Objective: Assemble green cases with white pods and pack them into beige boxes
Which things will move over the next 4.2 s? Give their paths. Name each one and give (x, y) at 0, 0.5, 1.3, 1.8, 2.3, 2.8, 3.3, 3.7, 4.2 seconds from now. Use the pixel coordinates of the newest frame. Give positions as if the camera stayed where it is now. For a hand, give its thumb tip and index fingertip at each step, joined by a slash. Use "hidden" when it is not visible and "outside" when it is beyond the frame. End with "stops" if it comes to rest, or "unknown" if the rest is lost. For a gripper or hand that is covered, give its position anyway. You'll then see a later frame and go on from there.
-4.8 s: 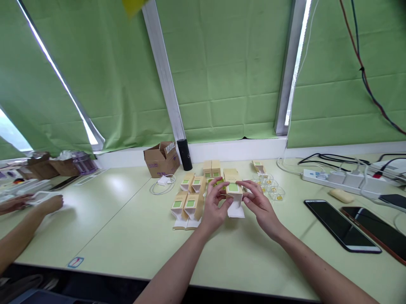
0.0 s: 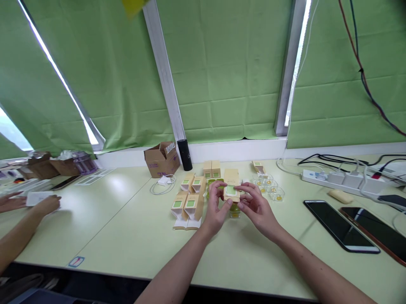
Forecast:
beige box with green label: (232, 186) (232, 185) (232, 185) (232, 184) (233, 178) (225, 179) (219, 181) (221, 184) (230, 198)
green case with white pod: (235, 210) (235, 210) (235, 210) (235, 210) (235, 210) (235, 210) (235, 210) (234, 207) (244, 202)
left hand: (231, 199)/(226, 186) (234, 202)/(227, 186) (233, 199)/(228, 186) (233, 198)/(228, 188) (233, 199)/(228, 185) (221, 191)/(217, 181) (219, 187)/(210, 179) (219, 188)/(212, 180) (227, 204)/(224, 191)
right hand: (239, 202)/(235, 190) (241, 201)/(237, 188) (242, 198)/(237, 189) (242, 197)/(237, 190) (240, 200)/(235, 188) (235, 217)/(234, 192) (233, 213)/(235, 193) (239, 216)/(231, 201) (247, 210)/(243, 200)

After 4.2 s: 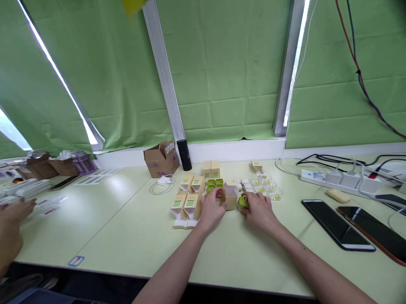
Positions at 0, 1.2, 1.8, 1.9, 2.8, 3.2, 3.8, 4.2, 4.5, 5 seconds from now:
beige box with green label: (230, 198) (231, 203) (235, 208) stops
green case with white pod: (243, 201) (249, 187) (245, 188) (246, 188) (242, 193) (238, 196) (235, 201) (233, 204) stops
left hand: (226, 203)/(223, 191) (224, 193)/(225, 187) (228, 199)/(231, 186) (226, 200)/(230, 186) (222, 205)/(228, 185) stops
right hand: (246, 209)/(242, 199) (247, 190)/(248, 181) (244, 194)/(243, 182) (244, 193)/(244, 181) (242, 199)/(238, 186) (240, 202)/(238, 190) (238, 208)/(236, 201) (238, 199)/(236, 205) stops

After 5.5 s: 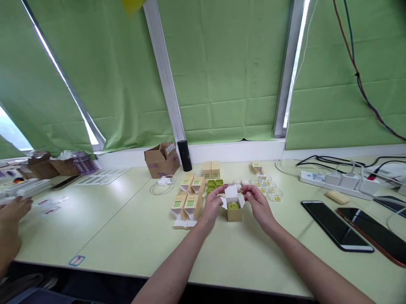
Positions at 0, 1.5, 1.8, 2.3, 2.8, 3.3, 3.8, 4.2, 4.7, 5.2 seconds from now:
left hand: (222, 205)/(227, 187) (230, 204)/(227, 187) (230, 204)/(228, 188) (229, 204)/(228, 188) (229, 203)/(225, 192) (229, 205)/(228, 198) (228, 204)/(229, 199) (228, 200)/(228, 198) (228, 207)/(229, 207) (227, 209)/(228, 210)
right hand: (246, 192)/(242, 191) (239, 200)/(241, 193) (237, 199)/(240, 194) (236, 201)/(238, 195) (235, 201)/(238, 195) (237, 201)/(238, 198) (239, 203)/(238, 201) (241, 205)/(240, 202) (243, 207)/(241, 205) (242, 208)/(241, 207)

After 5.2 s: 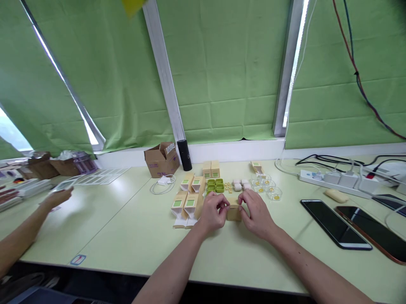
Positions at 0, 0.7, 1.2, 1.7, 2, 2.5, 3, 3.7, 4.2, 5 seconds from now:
beige box with green label: (233, 211) (233, 211) (233, 211) (234, 210) (233, 206) (233, 206) (234, 204) (236, 203) (236, 202) (235, 198)
left hand: (227, 208)/(228, 209) (227, 210)/(228, 213) (228, 210)/(228, 214) (224, 198)/(228, 194) (223, 201)/(225, 206) (222, 201)/(228, 193) (224, 202)/(226, 204) (226, 205)/(227, 208) (228, 202)/(228, 193) (229, 198)/(235, 194)
right hand: (242, 207)/(241, 206) (243, 209)/(242, 208) (243, 210)/(242, 210) (244, 212)/(242, 207) (246, 202)/(245, 198) (245, 210)/(243, 205) (246, 201)/(245, 198) (249, 200)/(247, 198) (252, 209)/(246, 200) (250, 207)/(245, 199)

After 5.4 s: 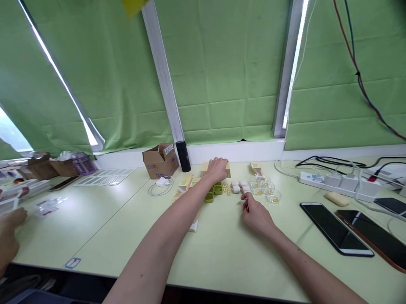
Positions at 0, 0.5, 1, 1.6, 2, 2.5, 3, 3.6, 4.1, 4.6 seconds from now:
empty green case shell: (209, 198) (209, 198) (209, 198) (209, 198) (209, 198) (209, 198) (209, 198) (209, 198) (209, 198) (219, 197)
left hand: (223, 172)/(227, 166) (226, 174)/(228, 170) (232, 183)/(232, 176) (240, 174)/(234, 172) (238, 172)/(231, 167) (237, 173)/(231, 167) (234, 166)/(234, 162) (204, 195)/(208, 195) (204, 201)/(207, 202) (212, 200)/(216, 204)
right hand: (248, 210)/(243, 201) (247, 210)/(242, 201) (247, 210)/(242, 201) (247, 209)/(242, 201) (247, 210)/(242, 200) (247, 210)/(242, 201) (247, 210)/(242, 201) (244, 212)/(240, 209) (244, 213)/(239, 210) (237, 209)/(236, 196)

